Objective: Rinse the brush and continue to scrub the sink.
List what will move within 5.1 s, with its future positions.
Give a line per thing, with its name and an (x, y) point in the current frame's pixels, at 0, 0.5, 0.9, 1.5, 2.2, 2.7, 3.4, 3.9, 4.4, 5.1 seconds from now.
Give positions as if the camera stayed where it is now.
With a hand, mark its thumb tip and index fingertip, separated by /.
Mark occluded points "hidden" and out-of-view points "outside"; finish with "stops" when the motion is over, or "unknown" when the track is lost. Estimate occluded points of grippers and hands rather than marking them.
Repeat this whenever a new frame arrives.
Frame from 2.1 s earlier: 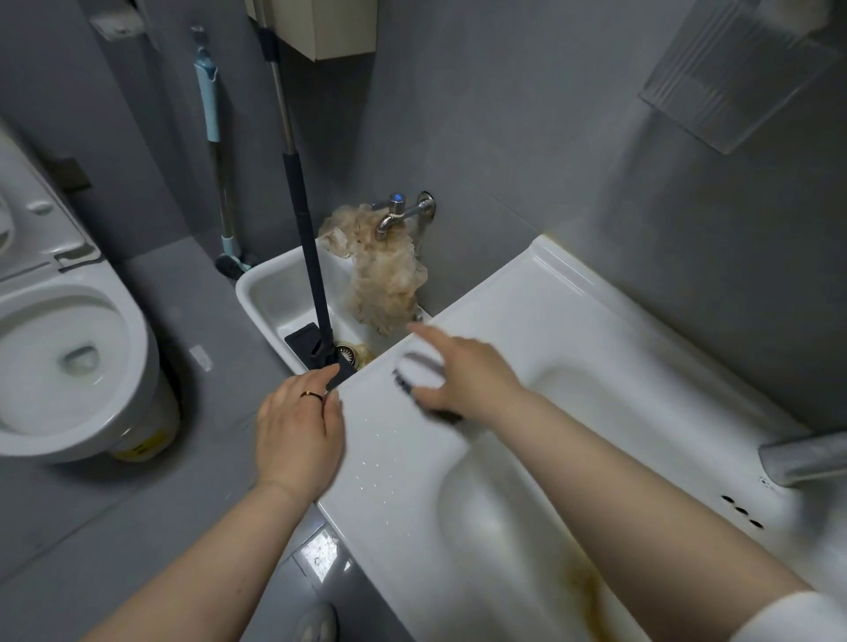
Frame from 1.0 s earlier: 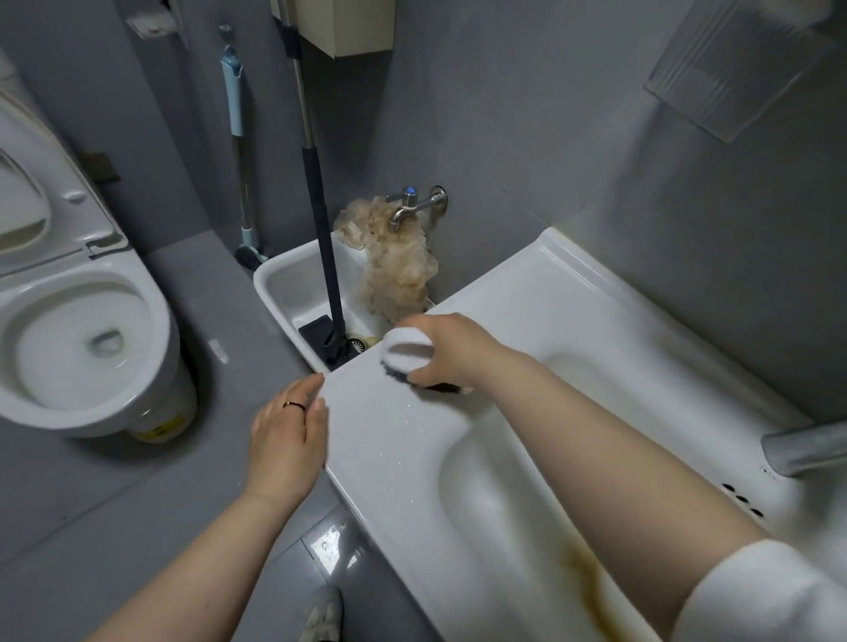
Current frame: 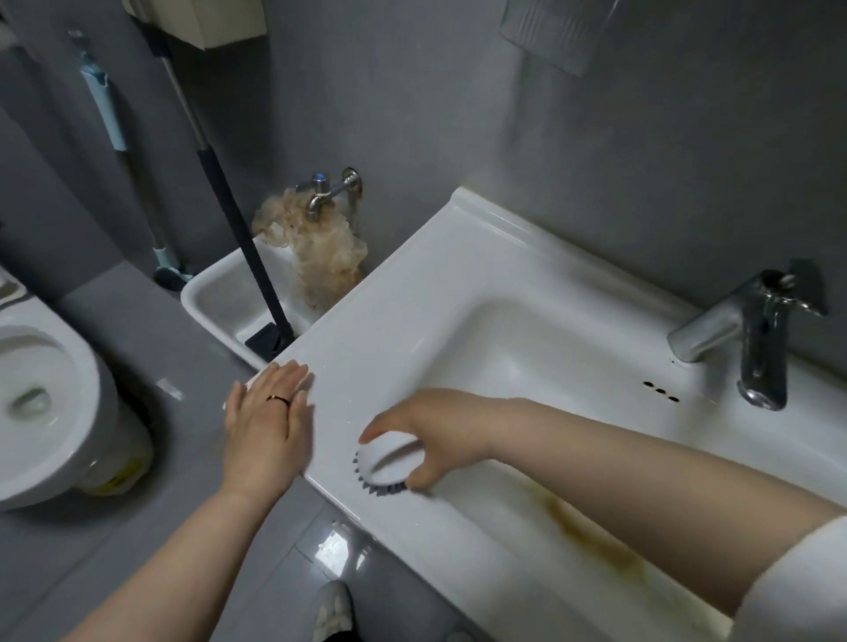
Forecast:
white scrub brush with dark bristles: (390, 462) (492, 516) (505, 513) (475, 486) (513, 520) (557, 551) (641, 616) (631, 612) (642, 603) outside
left hand: (300, 391)/(304, 369) (383, 393)/(380, 386) (410, 415)/(412, 405) (413, 411)/(409, 405) (411, 412)/(407, 406) (430, 428)/(426, 418) (499, 494)/(486, 491) (499, 495)/(481, 491) (502, 499)/(479, 500) (626, 615)/(595, 603)
right hand: (402, 474)/(355, 431) (474, 517)/(463, 471) (486, 504)/(482, 481) (456, 480)/(454, 454) (492, 527)/(487, 490) (532, 542)/(530, 521) (610, 609)/(615, 582) (598, 605)/(592, 569) (621, 606)/(617, 568) outside/(648, 641)

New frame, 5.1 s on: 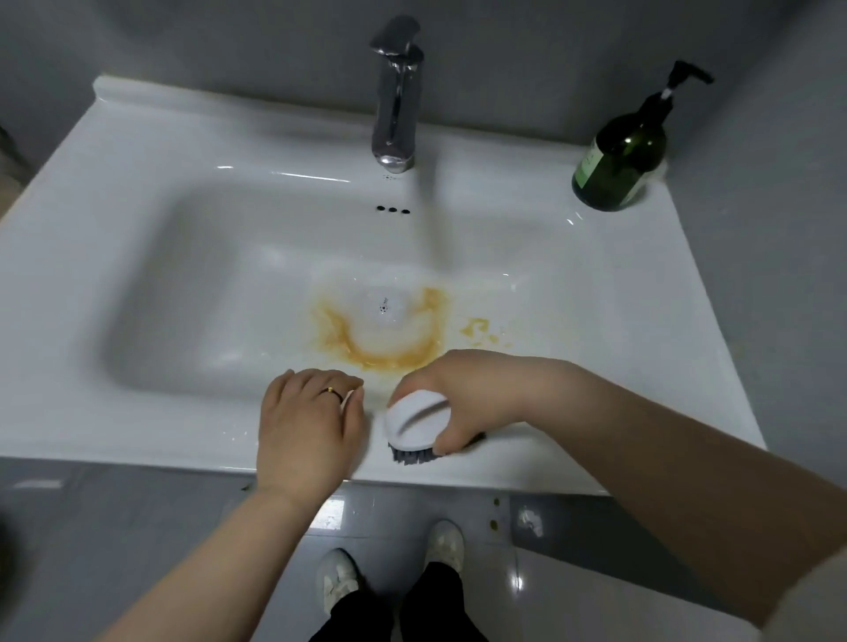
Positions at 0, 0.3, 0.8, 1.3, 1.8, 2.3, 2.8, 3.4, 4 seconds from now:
white scrub brush with dark bristles: (422, 426) (499, 424) (475, 424) (480, 398) (479, 332) (462, 365) (498, 347) (489, 333) (486, 323)
left hand: (353, 389)/(349, 397) (353, 386)/(347, 396) (350, 385)/(343, 396) (348, 384)/(344, 397) (345, 382)/(344, 389) (343, 380)/(341, 384) stops
right hand: (434, 438)/(385, 399) (505, 441)/(454, 404) (487, 435)/(436, 398) (464, 409)/(446, 380) (474, 335)/(470, 302) (458, 373)/(449, 339) (486, 352)/(486, 321) (477, 341)/(480, 312) (473, 327)/(481, 305)

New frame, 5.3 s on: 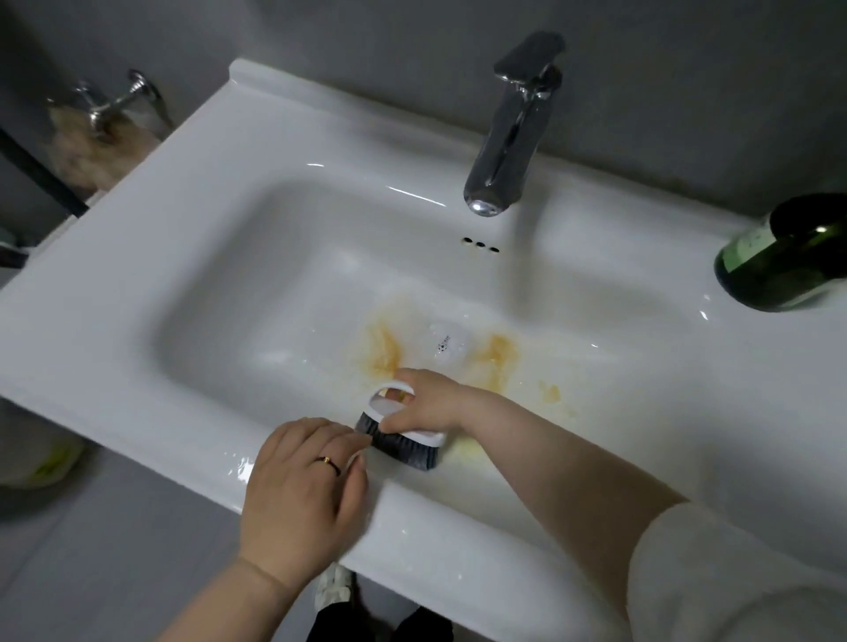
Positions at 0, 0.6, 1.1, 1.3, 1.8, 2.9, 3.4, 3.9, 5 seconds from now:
white scrub brush with dark bristles: (401, 426) (403, 420) (337, 389) (322, 342) (383, 426) (498, 396) (499, 362) (492, 348) (493, 281)
chrome faucet lever: (529, 57) (529, 57) (529, 57) (529, 57) (529, 57) (529, 57) (547, 39) (550, 36) (542, 34)
left hand: (358, 446)/(362, 439) (274, 393)/(283, 394) (275, 391)/(285, 392) (273, 393)/(283, 391) (271, 395)/(283, 393) (419, 193)/(413, 166) (563, 81)/(566, 39) (578, 53)/(555, 41) (498, 194)/(532, 144)
right hand: (377, 426)/(383, 390) (381, 425)/(389, 389) (323, 395)/(329, 355) (309, 353)/(320, 317) (354, 428)/(370, 400) (476, 367)/(499, 357) (490, 330)/(514, 331) (488, 314)/(505, 318) (486, 242)/(479, 248)

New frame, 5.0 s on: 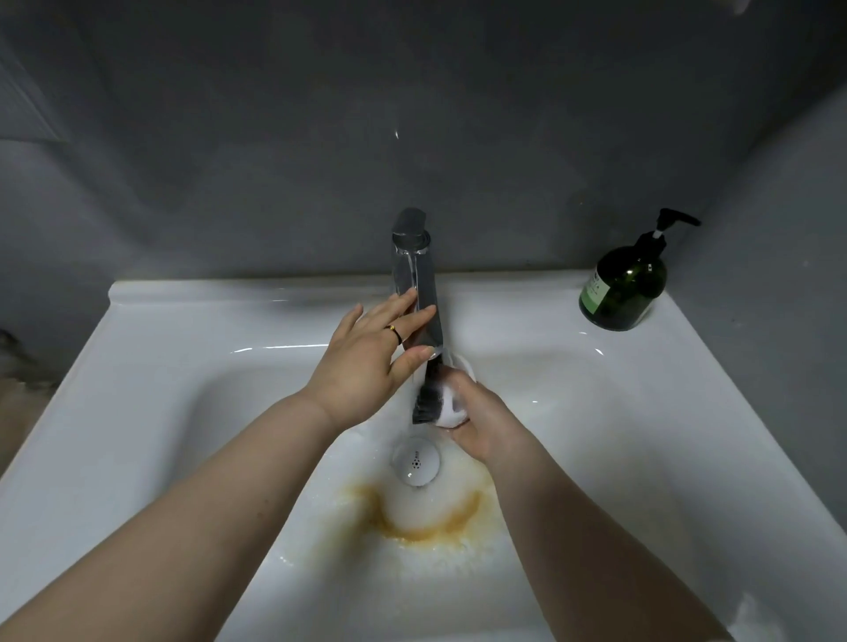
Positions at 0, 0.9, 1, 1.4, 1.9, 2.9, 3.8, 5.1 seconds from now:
white scrub brush with dark bristles: (442, 393) (429, 388) (426, 393) (469, 486) (435, 383) (441, 410) (435, 419) (105, 435)
left hand: (429, 338)/(435, 292) (435, 337)/(431, 298) (431, 338)/(431, 298) (427, 336)/(429, 298) (433, 337)/(429, 300) (428, 340)/(430, 300) (403, 360)/(400, 336) outside
right hand: (424, 366)/(417, 370) (418, 352)/(408, 359) (406, 356)/(397, 369) (442, 484)/(448, 469) (423, 345)/(413, 348) (423, 381)/(420, 381) (421, 394)/(417, 390) (72, 445)/(96, 392)

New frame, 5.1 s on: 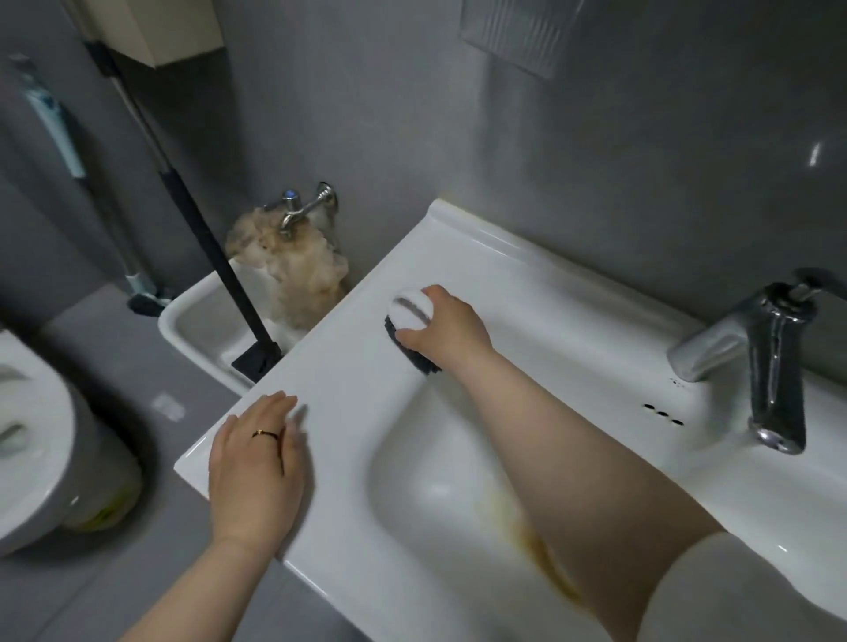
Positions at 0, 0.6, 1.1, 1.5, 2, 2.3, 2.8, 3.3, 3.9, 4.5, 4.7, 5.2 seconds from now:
white scrub brush with dark bristles: (413, 327) (360, 343) (379, 334) (367, 380) (356, 396) (301, 421) (310, 436) (311, 460) (407, 479) (466, 433) (440, 452) (461, 454)
left hand: (288, 424)/(291, 408) (283, 420)/(292, 408) (243, 431)/(256, 408) (220, 439)/(233, 413) (220, 438)/(235, 415) (220, 439)/(234, 414) (196, 463)/(212, 415) (191, 503)/(200, 456) (310, 448)/(303, 407) (323, 449)/(313, 431) stops
right hand: (398, 322)/(419, 290) (354, 353)/(357, 310) (367, 343)/(367, 298) (365, 396)/(336, 351) (356, 411)/(322, 373) (308, 431)/(271, 387) (313, 450)/(275, 408) (311, 478)/(277, 423) (397, 497)/(396, 435) (449, 440)/(467, 400) (432, 467)/(437, 418) (449, 466)/(455, 416)

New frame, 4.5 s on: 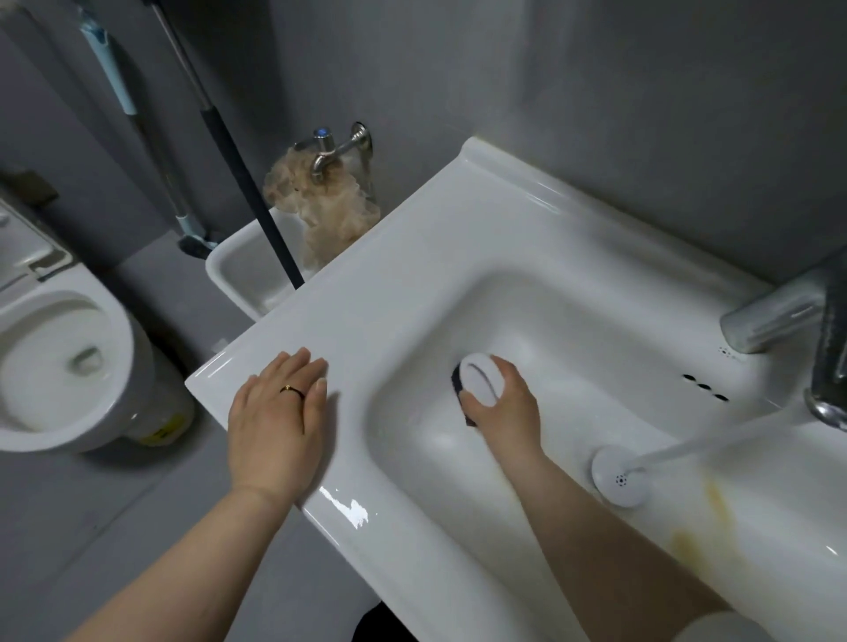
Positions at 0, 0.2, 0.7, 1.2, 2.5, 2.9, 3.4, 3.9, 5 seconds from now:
white scrub brush with dark bristles: (478, 387) (449, 402) (470, 406) (481, 463) outside outside outside outside (757, 611)
left hand: (318, 379)/(318, 364) (318, 378)/(316, 365) (319, 380)/(317, 367) (318, 384)/(317, 366) (388, 510)/(388, 460) (512, 553)/(501, 515) (531, 573)/(508, 564) (526, 561)/(522, 559) (609, 577)/(582, 570)
right hand: (458, 390)/(483, 353) (438, 416)/(450, 369) (456, 416)/(469, 368) (471, 478)/(473, 423) outside/(498, 613) outside outside outside (749, 606)/(775, 571)

